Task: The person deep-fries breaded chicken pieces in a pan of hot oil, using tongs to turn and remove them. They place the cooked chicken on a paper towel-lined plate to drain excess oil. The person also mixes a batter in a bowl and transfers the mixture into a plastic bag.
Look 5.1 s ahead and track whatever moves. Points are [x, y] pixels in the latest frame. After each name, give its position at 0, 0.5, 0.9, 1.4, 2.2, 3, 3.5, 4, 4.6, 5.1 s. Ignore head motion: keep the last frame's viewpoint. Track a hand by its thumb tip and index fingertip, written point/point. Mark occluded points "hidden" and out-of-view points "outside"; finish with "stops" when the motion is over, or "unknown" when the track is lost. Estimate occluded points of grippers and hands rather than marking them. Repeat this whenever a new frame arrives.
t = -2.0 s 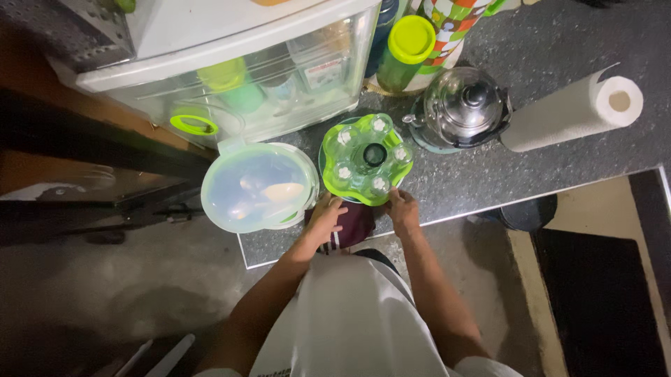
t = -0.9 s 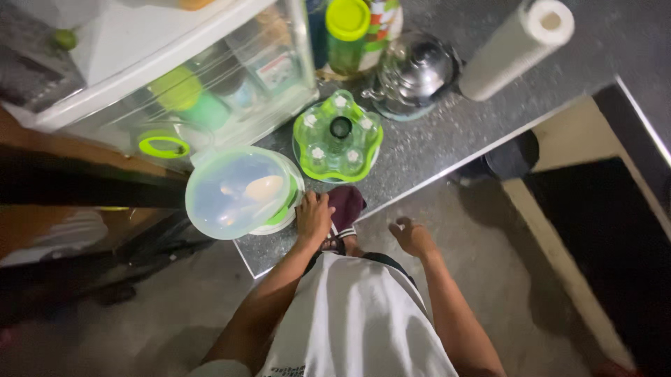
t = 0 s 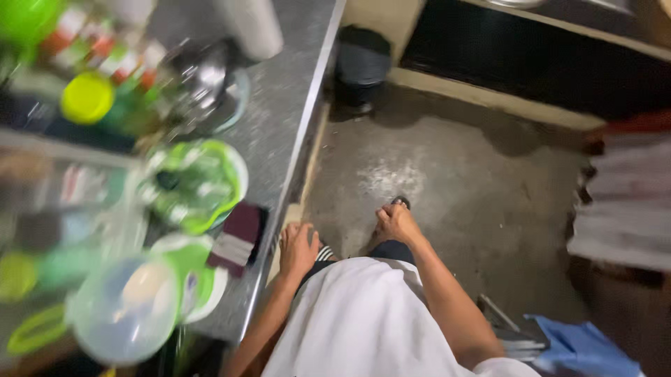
left hand: [317, 234]/[310, 225] [427, 197]/[422, 188] [512, 189]/[506, 181] [604, 98]/[599, 99] [650, 11]/outside [645, 21]/[653, 12] [635, 24]/[645, 15] outside outside outside
right hand: [378, 210]/[379, 213] [476, 238]/[473, 237] [529, 246]/[526, 246] [603, 179]/[599, 179] outside outside outside outside outside outside

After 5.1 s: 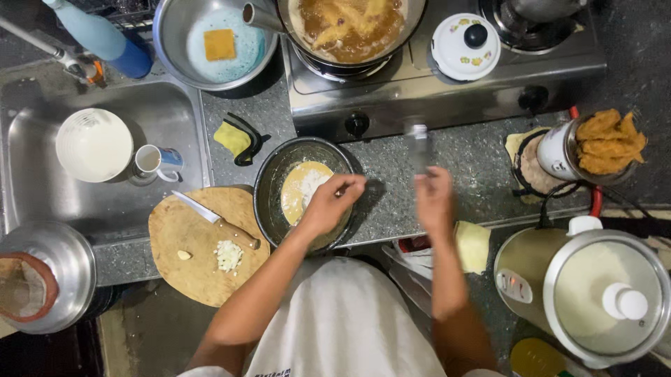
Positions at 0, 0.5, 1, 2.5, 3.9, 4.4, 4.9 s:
metal tongs: [421, 155] [327, 139] [351, 82] outside outside outside outside
left hand: [361, 191]/[363, 184] [336, 141]/[345, 138] [345, 142]/[358, 135] [348, 171]/[357, 163] [349, 175]/[355, 166] [349, 177]/[356, 169] [351, 178]/[362, 172]
right hand: [420, 178]/[428, 174] [361, 187]/[367, 182] [368, 109]/[388, 91] [406, 11]/[433, 26] outside outside [410, 17]/outside

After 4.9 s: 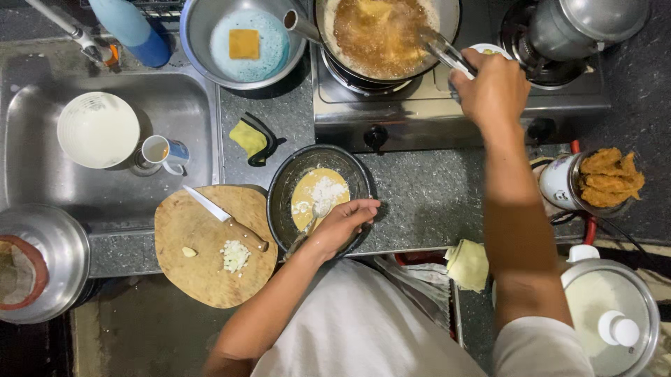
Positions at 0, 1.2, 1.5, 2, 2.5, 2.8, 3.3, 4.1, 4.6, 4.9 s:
metal tongs: [449, 55] [404, 15] [418, 5] [431, 32] [473, 44] [437, 30] [460, 52] [447, 82] [376, 116] [366, 145]
left hand: [371, 212]/[379, 207] [385, 218]/[391, 215] [390, 220]/[396, 217] [390, 225]/[397, 222] [385, 226]/[393, 226] [382, 229]/[389, 228] [380, 228]/[387, 228] [370, 230]/[380, 229] [356, 184]/[352, 189] [349, 202]/[347, 203]
right hand: [452, 76]/[465, 52] [413, 23]/[432, 20] [434, 18]/[436, 1] [443, 53]/[448, 30] [473, 61]/[491, 41] [440, 45]/[455, 27] [460, 73]/[475, 53] [438, 105]/[448, 97] [367, 133]/[364, 133] [356, 166]/[353, 163]

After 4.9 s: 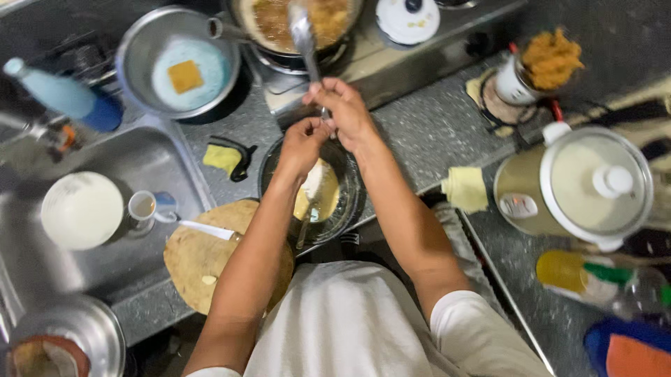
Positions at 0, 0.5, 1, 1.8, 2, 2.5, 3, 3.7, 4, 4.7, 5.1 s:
metal tongs: [311, 63] [367, 150] [389, 198] [458, 301] [469, 356] outside outside outside outside [463, 368] [435, 241]
paper-lined plate of fried chicken: hidden hidden hidden hidden outside outside outside outside outside [415, 339] [392, 234]
left hand: [330, 124]/[331, 128] [370, 172]/[369, 178] [391, 212]/[391, 217] [444, 312]/[442, 315] [449, 375]/[451, 370] outside outside outside outside [374, 316]/[377, 314] [358, 236]/[361, 233]
right hand: [316, 88]/[314, 89] [367, 159]/[365, 164] [380, 222]/[377, 219] [425, 331]/[438, 313] [432, 365]/[459, 353] outside outside outside outside outside/[456, 367] [431, 259]/[439, 247]

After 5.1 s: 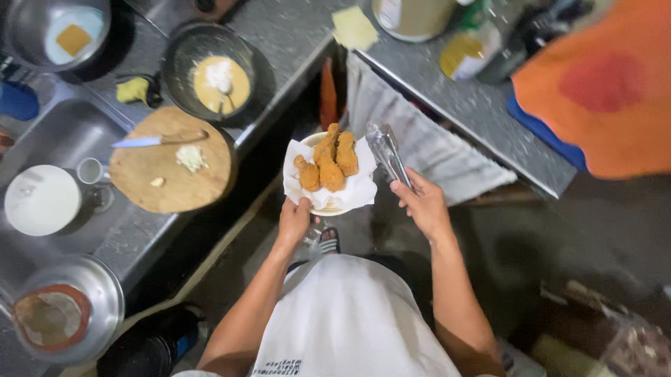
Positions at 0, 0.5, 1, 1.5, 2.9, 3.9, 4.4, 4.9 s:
metal tongs: [391, 162] outside outside outside outside outside outside outside
paper-lined plate of fried chicken: [329, 173] [316, 31] outside outside outside stops
left hand: [306, 197]/[311, 194] [301, 101]/[307, 102] [313, 54]/[321, 57] [305, 56]/[309, 56] [349, 40]/[348, 23] stops
right hand: [393, 185]/[401, 169] outside outside outside outside outside outside outside

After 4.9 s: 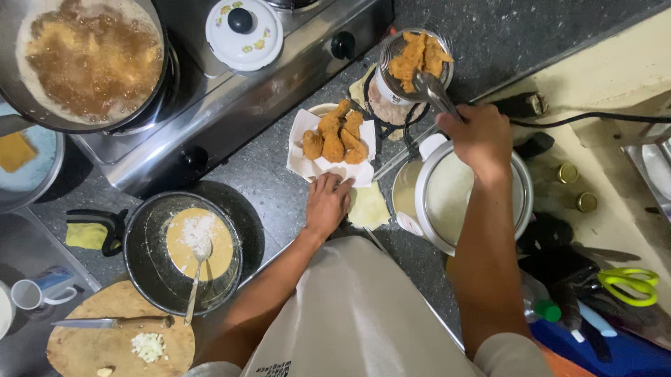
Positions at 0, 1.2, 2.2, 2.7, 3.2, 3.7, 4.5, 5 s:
metal tongs: [438, 97] [386, 157] [463, 77] [465, 94] [468, 102] [457, 86] [377, 150] hidden
fried chicken piece: [417, 75] [352, 154] [345, 151] stops
fried chicken piece: hidden [417, 75] [417, 75] [417, 75] [418, 86] [412, 79] [328, 147] [316, 162]
right hand: [438, 117]/[451, 116] [399, 173]/[414, 159] [462, 100]/[493, 94] [482, 114]/[494, 105] [483, 121]/[500, 104] [478, 106]/[488, 95] [386, 167]/[403, 155] [350, 173]/[352, 172]

